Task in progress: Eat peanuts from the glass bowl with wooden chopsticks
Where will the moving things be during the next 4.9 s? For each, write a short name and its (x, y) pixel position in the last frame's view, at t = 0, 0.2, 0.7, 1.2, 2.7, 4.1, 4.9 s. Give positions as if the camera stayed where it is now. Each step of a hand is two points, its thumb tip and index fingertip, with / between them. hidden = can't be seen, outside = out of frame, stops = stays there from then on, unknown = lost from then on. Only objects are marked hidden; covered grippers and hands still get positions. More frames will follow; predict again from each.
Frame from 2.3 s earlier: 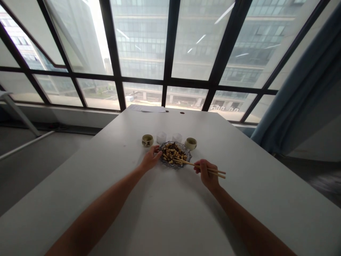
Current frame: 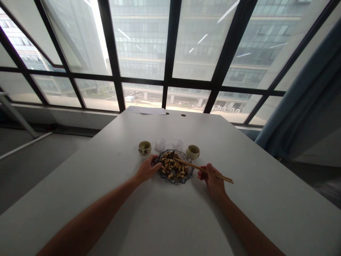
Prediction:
pair of wooden chopsticks: (203, 170) (204, 170) (205, 169) (204, 170) (204, 174) (182, 151) (193, 162)
left hand: (160, 164)/(159, 158) (160, 163)/(159, 158) (161, 162)/(159, 157) (148, 151)/(138, 139) (150, 149)/(141, 139) (162, 148)/(163, 134) (157, 148)/(154, 139)
right hand: (208, 164)/(202, 169) (209, 163)/(203, 169) (213, 163)/(205, 168) (211, 164)/(203, 169) (208, 169)/(201, 171) (181, 148)/(179, 153) (192, 150)/(192, 163)

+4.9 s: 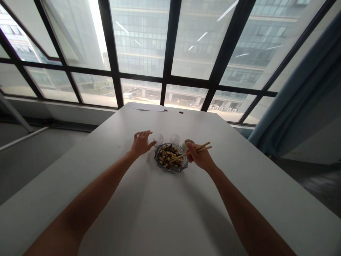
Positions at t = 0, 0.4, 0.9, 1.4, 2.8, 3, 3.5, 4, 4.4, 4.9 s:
pair of wooden chopsticks: (189, 154) (197, 153) (192, 157) (194, 161) (190, 161) (192, 160) (195, 161) (194, 161) (195, 161) (191, 166)
left hand: (155, 142)/(153, 133) (148, 145)/(138, 134) (146, 146)/(137, 136) (148, 147)/(141, 138) stops
right hand: (188, 142)/(188, 155) (202, 143)/(194, 154) (190, 151)/(188, 157) (188, 154)/(190, 163) (186, 154)/(186, 162) (191, 153)/(190, 160) (198, 153)/(196, 160) (199, 153)/(196, 160) (199, 153)/(195, 160) (189, 161)/(186, 168)

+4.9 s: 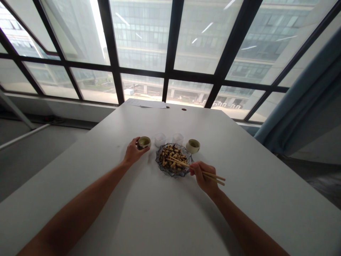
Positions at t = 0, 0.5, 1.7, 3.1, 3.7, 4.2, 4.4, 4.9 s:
pair of wooden chopsticks: (196, 169) (201, 162) (194, 149) (194, 157) (193, 158) (203, 153) (198, 157) (197, 159)
left hand: (149, 147)/(141, 138) (151, 144)/(145, 132) (160, 143)/(162, 131) (150, 145)/(145, 134) (148, 146)/(141, 135) stops
right hand: (194, 164)/(191, 171) (209, 152)/(199, 160) (196, 143)/(190, 148) (190, 149)/(188, 159) (193, 149)/(190, 159) (200, 145)/(198, 153) (193, 149)/(192, 157) (190, 153)/(192, 164)

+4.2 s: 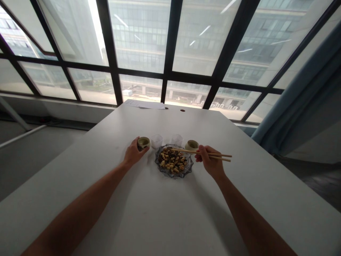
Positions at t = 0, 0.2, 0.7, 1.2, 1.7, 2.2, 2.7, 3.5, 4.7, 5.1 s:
pair of wooden chopsticks: (202, 154) (197, 157) (196, 160) (196, 162) (196, 162) (201, 153) (203, 152) (209, 150) (233, 146) (228, 147)
left hand: (148, 147)/(140, 137) (148, 147)/(140, 136) (147, 146)/(140, 136) (148, 146)/(140, 136) (148, 146)/(140, 136) (148, 146)/(140, 136) (149, 148)/(141, 137) (146, 146)/(137, 137) (193, 152)/(194, 137) (199, 155)/(192, 141)
right hand: (199, 146)/(197, 154) (193, 150)/(192, 158) (189, 154)/(192, 165) (188, 157)/(193, 168) (188, 157)/(191, 167) (203, 143)/(199, 152) (208, 141)/(203, 151) (213, 139)/(207, 148) (231, 135)/(223, 144) (225, 136)/(220, 146)

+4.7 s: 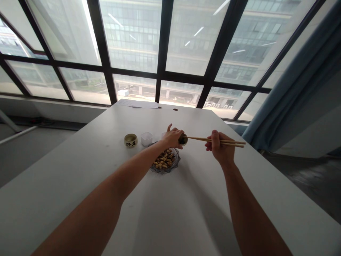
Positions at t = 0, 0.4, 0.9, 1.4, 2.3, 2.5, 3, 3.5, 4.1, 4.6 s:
pair of wooden chopsticks: (215, 141) (210, 142) (204, 147) (181, 154) (183, 150) (177, 154) (180, 152) (184, 149) (187, 148) (178, 153)
left hand: (183, 148)/(184, 134) (188, 152)/(182, 139) (170, 148)/(170, 136) (147, 146)/(149, 137) (140, 142)/(139, 136) (142, 145)/(139, 137) (138, 143)/(132, 133) stops
right hand: (212, 131)/(207, 140) (206, 131)/(204, 142) (200, 134)/(198, 148) (176, 146)/(178, 156) (179, 143)/(178, 150) (173, 148)/(174, 157) (176, 146)/(177, 156) (184, 139)/(182, 149) (191, 138)/(186, 147) (175, 146)/(174, 152)

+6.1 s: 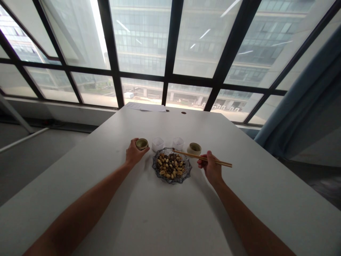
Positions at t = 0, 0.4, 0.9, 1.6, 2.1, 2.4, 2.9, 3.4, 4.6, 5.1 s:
pair of wooden chopsticks: (202, 158) (204, 158) (206, 156) (205, 155) (197, 164) (198, 160) (204, 161) (205, 162) (202, 163) (203, 158)
small clear cup: (158, 144) (158, 144) (159, 139) (166, 139) (161, 144) stops
left hand: (147, 148)/(138, 139) (161, 145)/(159, 134) (161, 144)/(161, 131) (168, 143)/(168, 130) (160, 143)/(157, 135) (148, 146)/(143, 137) (148, 148)/(140, 138) (147, 148)/(138, 137) (148, 150)/(141, 139) (149, 150)/(142, 138)
right hand: (209, 151)/(202, 157) (211, 150)/(204, 156) (215, 149)/(206, 155) (209, 148)/(198, 153) (195, 151)/(193, 164) (200, 150)/(194, 159) (196, 155)/(197, 164) (198, 154)/(198, 165) (194, 155)/(194, 167) (205, 146)/(200, 156)

